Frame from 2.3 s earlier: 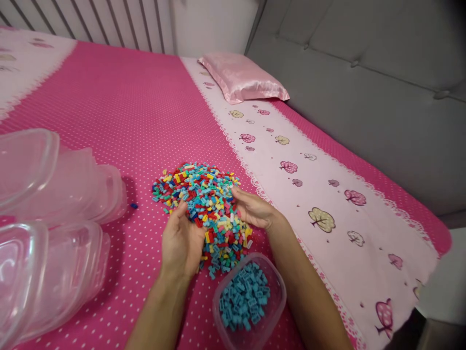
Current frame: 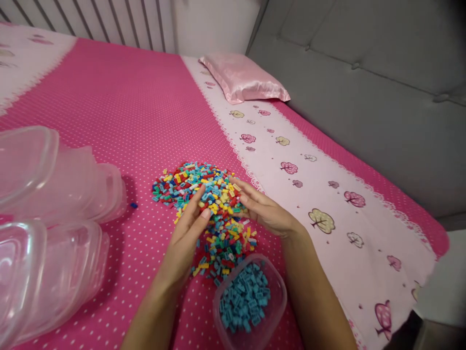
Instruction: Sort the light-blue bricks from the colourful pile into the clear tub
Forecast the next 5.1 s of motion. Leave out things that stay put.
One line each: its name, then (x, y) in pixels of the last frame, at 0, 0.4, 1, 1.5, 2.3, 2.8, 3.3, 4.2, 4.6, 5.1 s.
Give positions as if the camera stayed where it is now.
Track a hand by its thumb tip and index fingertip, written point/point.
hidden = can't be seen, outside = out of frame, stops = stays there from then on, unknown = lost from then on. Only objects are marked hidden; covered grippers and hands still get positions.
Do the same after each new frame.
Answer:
clear tub of light-blue bricks: (250, 301) (250, 301) (254, 311) (301, 307) (273, 311) (254, 301) stops
pile of colourful bricks: (213, 209) (212, 213) (212, 213) (211, 210) (205, 199) (209, 209) stops
left hand: (210, 207)/(204, 186) (185, 201)/(205, 193) (180, 201)/(192, 199) (245, 263)/(246, 223) (245, 240)/(255, 220) (178, 222)/(182, 212) (183, 243)/(183, 234) (193, 236)/(189, 219) (196, 232)/(192, 215) (193, 231)/(189, 218)
right hand: (238, 196)/(227, 178) (250, 197)/(235, 188) (278, 276)/(266, 250) (324, 296)/(307, 264) (299, 298)/(281, 261) (318, 239)/(305, 229) (313, 236)/(309, 229) stops

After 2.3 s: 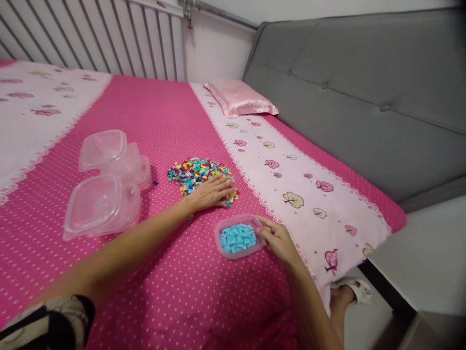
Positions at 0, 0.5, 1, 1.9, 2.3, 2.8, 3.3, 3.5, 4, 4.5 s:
clear tub of light-blue bricks: (240, 236) (229, 232) stops
left hand: (229, 204)/(236, 192) (185, 175)/(187, 178) (187, 205)/(187, 201) (193, 195)/(191, 188) (195, 191)/(193, 184) (193, 190)/(191, 186) (184, 193)/(181, 196) (182, 207)/(181, 207) (186, 210)/(181, 213) (183, 188)/(186, 187)
right hand: (256, 228)/(251, 216) (276, 201)/(274, 200) (281, 207)/(281, 205) stops

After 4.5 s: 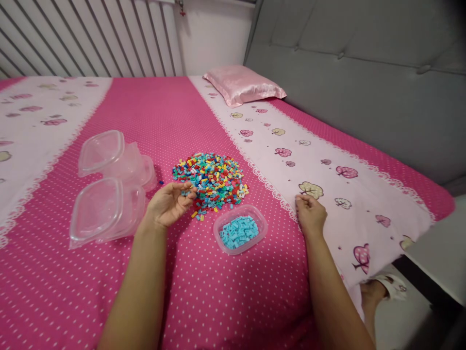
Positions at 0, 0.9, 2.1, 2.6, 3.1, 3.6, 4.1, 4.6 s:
left hand: (187, 186)/(190, 184) (198, 206)/(196, 208) (196, 190)/(196, 190) (190, 186)/(189, 186) (208, 208)/(208, 203) (203, 205)/(204, 199) (206, 200)/(205, 200) (185, 185)/(190, 183)

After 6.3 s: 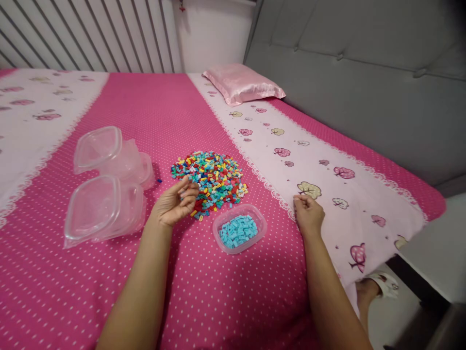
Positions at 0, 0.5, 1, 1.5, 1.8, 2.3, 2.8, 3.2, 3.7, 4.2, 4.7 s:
left hand: (187, 180)/(186, 181) (197, 183)/(197, 187) (206, 207)/(209, 205) (208, 209)/(208, 209) (208, 204)/(206, 206) (194, 190)/(192, 188) (199, 216)/(196, 214) (195, 221)/(197, 215) (199, 216)/(197, 214) (200, 189)/(196, 191) (192, 181)/(195, 181)

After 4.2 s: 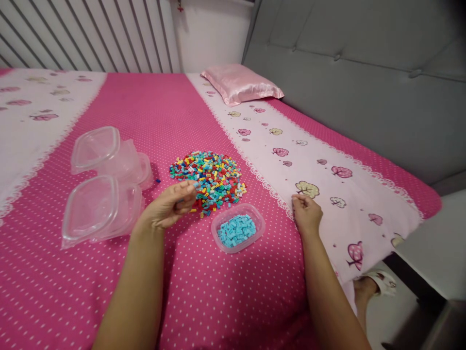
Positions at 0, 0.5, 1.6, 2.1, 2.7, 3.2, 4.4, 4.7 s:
left hand: (199, 189)/(194, 191) (190, 181)/(193, 181) (198, 213)/(199, 212) (208, 191)/(200, 196) (219, 197)/(220, 190) (225, 208)/(227, 203) (188, 193)/(188, 192) (198, 204)/(201, 203)

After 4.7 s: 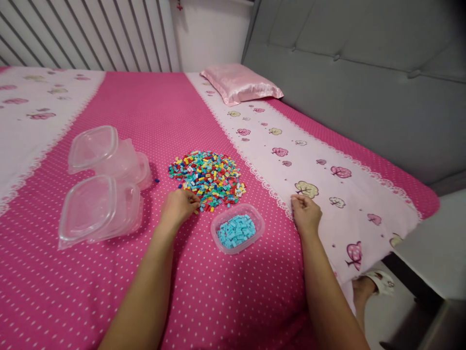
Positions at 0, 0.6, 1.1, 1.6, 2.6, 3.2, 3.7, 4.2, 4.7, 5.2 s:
handful of light-blue bricks: hidden hidden hidden hidden hidden (192, 199) (209, 204) (228, 211) hidden hidden
left hand: (198, 204)/(200, 203) (197, 204)/(200, 204) (194, 206)/(199, 203) (203, 189)/(194, 194) (200, 214)/(203, 209) (210, 206)/(206, 203) (219, 193)/(224, 189) (232, 187)/(245, 199) (212, 174)/(224, 185) (188, 177)/(190, 188)

